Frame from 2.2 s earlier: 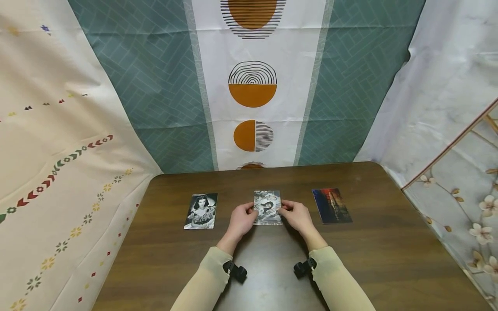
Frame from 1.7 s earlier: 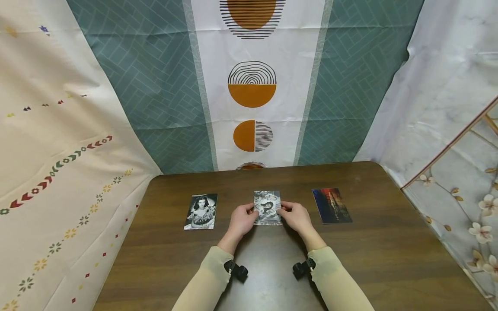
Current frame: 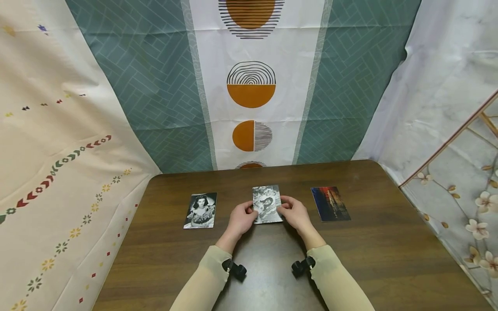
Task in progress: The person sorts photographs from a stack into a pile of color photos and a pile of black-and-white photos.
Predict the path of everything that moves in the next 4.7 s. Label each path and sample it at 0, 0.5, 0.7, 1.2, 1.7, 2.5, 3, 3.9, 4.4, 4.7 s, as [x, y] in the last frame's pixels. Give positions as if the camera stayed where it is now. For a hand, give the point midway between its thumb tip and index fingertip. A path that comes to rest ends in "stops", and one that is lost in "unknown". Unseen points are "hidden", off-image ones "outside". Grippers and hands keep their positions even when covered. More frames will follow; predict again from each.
black-and-white portrait photo: [267, 204] [262, 204] [257, 206] [241, 206] [226, 210] [207, 212] [202, 211] stops
left hand: [253, 208] [246, 207] [241, 207] [225, 208] [209, 211] [192, 214] [186, 211] stops
right hand: [277, 204] [271, 204] [267, 205] [251, 205] [236, 209] [218, 213] [211, 211] stops

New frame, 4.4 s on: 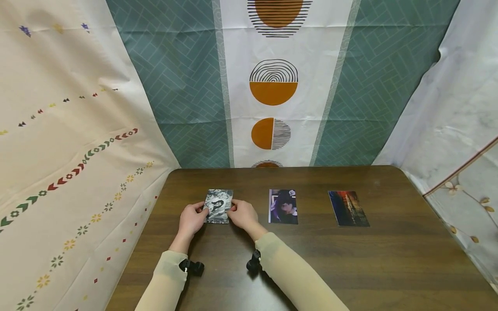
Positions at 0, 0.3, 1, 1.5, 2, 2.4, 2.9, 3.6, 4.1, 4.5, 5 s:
left hand: [203, 207] [203, 207] [203, 206] [208, 201] [237, 201] [262, 206] [270, 208] stops
right hand: [228, 207] [227, 207] [228, 206] [237, 205] [264, 201] [288, 202] [295, 205] stops

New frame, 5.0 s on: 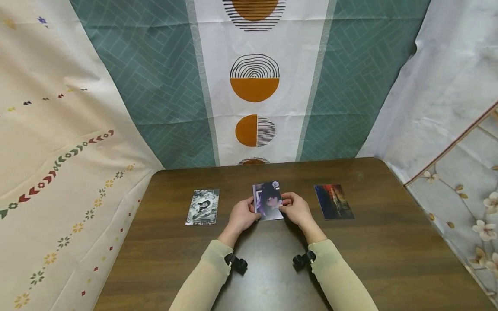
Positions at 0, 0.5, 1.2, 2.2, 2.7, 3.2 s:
purple color portrait photo: [268, 200] [267, 201] [271, 200] [325, 197] [335, 201] [334, 202]
left hand: [255, 206] [255, 207] [259, 205] [313, 203] [324, 211] [324, 211]
right hand: [279, 203] [278, 203] [281, 201] [336, 202] [345, 202] [344, 202]

